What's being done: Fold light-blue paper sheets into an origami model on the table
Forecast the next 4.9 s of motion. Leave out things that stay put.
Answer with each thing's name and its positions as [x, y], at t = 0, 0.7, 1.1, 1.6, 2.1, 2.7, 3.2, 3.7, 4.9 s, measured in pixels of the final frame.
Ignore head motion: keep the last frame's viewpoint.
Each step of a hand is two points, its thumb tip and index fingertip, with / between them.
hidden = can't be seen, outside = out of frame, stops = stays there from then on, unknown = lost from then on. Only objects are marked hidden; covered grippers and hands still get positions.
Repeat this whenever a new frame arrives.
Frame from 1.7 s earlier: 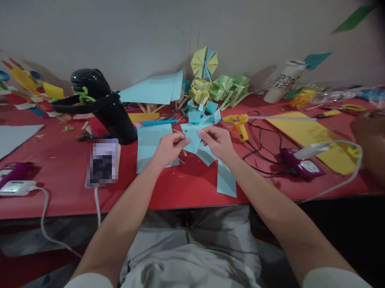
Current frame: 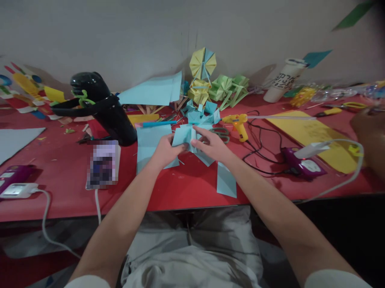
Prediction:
light-blue folded origami paper: [185, 138] [189, 150] [191, 152] [192, 152] [192, 150] [191, 151] [191, 152] [190, 152] [194, 146]
left hand: [189, 146]/[188, 143] [187, 142]/[184, 132] [189, 146]/[188, 139] [189, 147]/[190, 139] [189, 146]/[187, 140] [188, 145]/[186, 140] [187, 146]/[188, 141] [187, 140]/[190, 144] [189, 136]/[187, 147]
right hand: [190, 143]/[190, 129] [195, 137]/[201, 141] [197, 135]/[201, 132] [200, 133]/[201, 134] [197, 135]/[197, 136] [199, 134]/[198, 137] [195, 136]/[199, 139] [192, 139]/[196, 142] [189, 145]/[198, 149]

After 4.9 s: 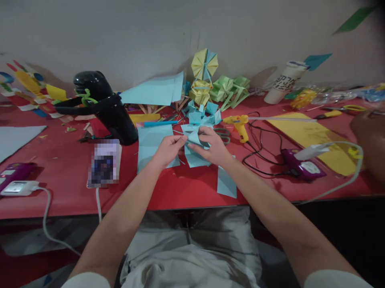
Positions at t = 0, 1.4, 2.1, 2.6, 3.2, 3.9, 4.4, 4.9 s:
light-blue folded origami paper: [195, 146] [189, 128] [197, 138] [197, 138] [197, 140] [198, 143] [197, 142] [196, 140]
left hand: [190, 136]/[188, 147] [178, 128]/[180, 137] [193, 138]/[192, 135] [191, 144]/[192, 143] [191, 141]/[188, 144] [194, 140]/[191, 147] [192, 139]/[190, 142] [190, 137]/[190, 140]
right hand: [190, 145]/[199, 149] [197, 134]/[195, 148] [194, 140]/[197, 142] [194, 140]/[195, 141] [193, 142]/[191, 142] [195, 140]/[193, 142] [194, 141]/[190, 142] [193, 142]/[187, 142]

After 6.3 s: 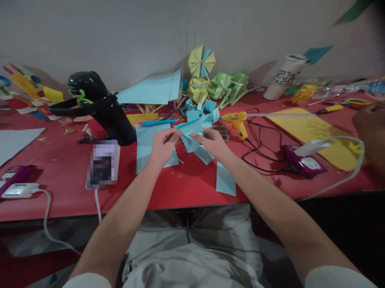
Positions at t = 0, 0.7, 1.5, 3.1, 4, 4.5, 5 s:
left hand: [182, 131]/[181, 137] [178, 131]/[176, 134] [182, 131]/[176, 138] [188, 137]/[168, 139] [182, 133]/[179, 133] [191, 137]/[180, 142] [184, 134]/[182, 133]

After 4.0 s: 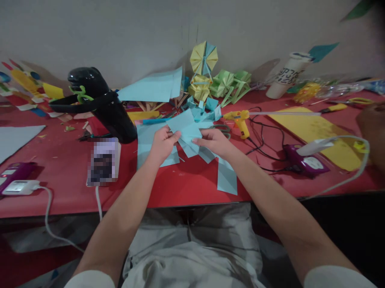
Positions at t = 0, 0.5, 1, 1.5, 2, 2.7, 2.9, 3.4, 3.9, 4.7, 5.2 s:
left hand: [184, 131]/[181, 131] [192, 135]/[182, 140] [186, 132]/[183, 131] [184, 130]/[182, 129] [183, 130]/[180, 129] [192, 136]/[183, 134] [193, 137]/[183, 135] [194, 138]/[186, 132] [189, 136]/[185, 131] [184, 138]/[185, 132] [183, 131]/[183, 132]
right hand: [191, 141]/[194, 144] [190, 138]/[193, 142] [190, 138]/[200, 145] [190, 137]/[207, 143] [192, 137]/[203, 145] [190, 139]/[201, 144] [190, 140]/[198, 145] [191, 140]/[196, 145] [191, 138]/[196, 143] [199, 131]/[193, 131] [198, 130]/[199, 122]

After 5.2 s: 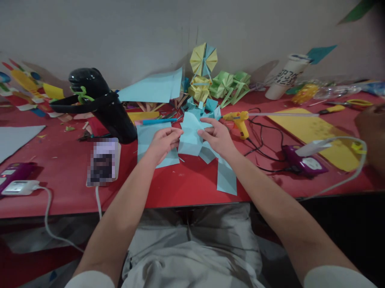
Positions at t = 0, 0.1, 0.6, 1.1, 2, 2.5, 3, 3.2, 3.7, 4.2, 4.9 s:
light-blue folded origami paper: [191, 135] [189, 138] [188, 143] [183, 146] [192, 155] [192, 153] [192, 153] [192, 152] stops
left hand: [183, 132]/[183, 133] [184, 134]/[180, 131] [183, 133]/[182, 134] [180, 129]/[179, 134] [194, 148]/[196, 137] [192, 142]/[191, 141] [188, 144]/[194, 139] [187, 145]/[192, 138] [189, 144]/[191, 140] [188, 146]/[190, 140] [190, 143]/[190, 140]
right hand: [198, 131]/[198, 122] [195, 133]/[196, 126] [194, 137]/[191, 132] [197, 141]/[184, 135] [191, 139]/[197, 145] [194, 137]/[199, 143] [193, 137]/[199, 144] stops

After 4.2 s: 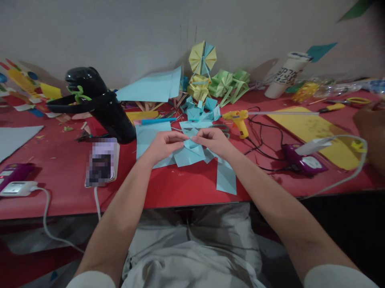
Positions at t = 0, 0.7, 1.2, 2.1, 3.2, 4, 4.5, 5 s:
right hand: [191, 138]/[198, 143] [190, 139]/[200, 145] [191, 140]/[192, 135] [189, 139]/[188, 140] [190, 139]/[189, 140] [190, 138]/[191, 139] [190, 138]/[199, 142] [190, 138]/[197, 140]

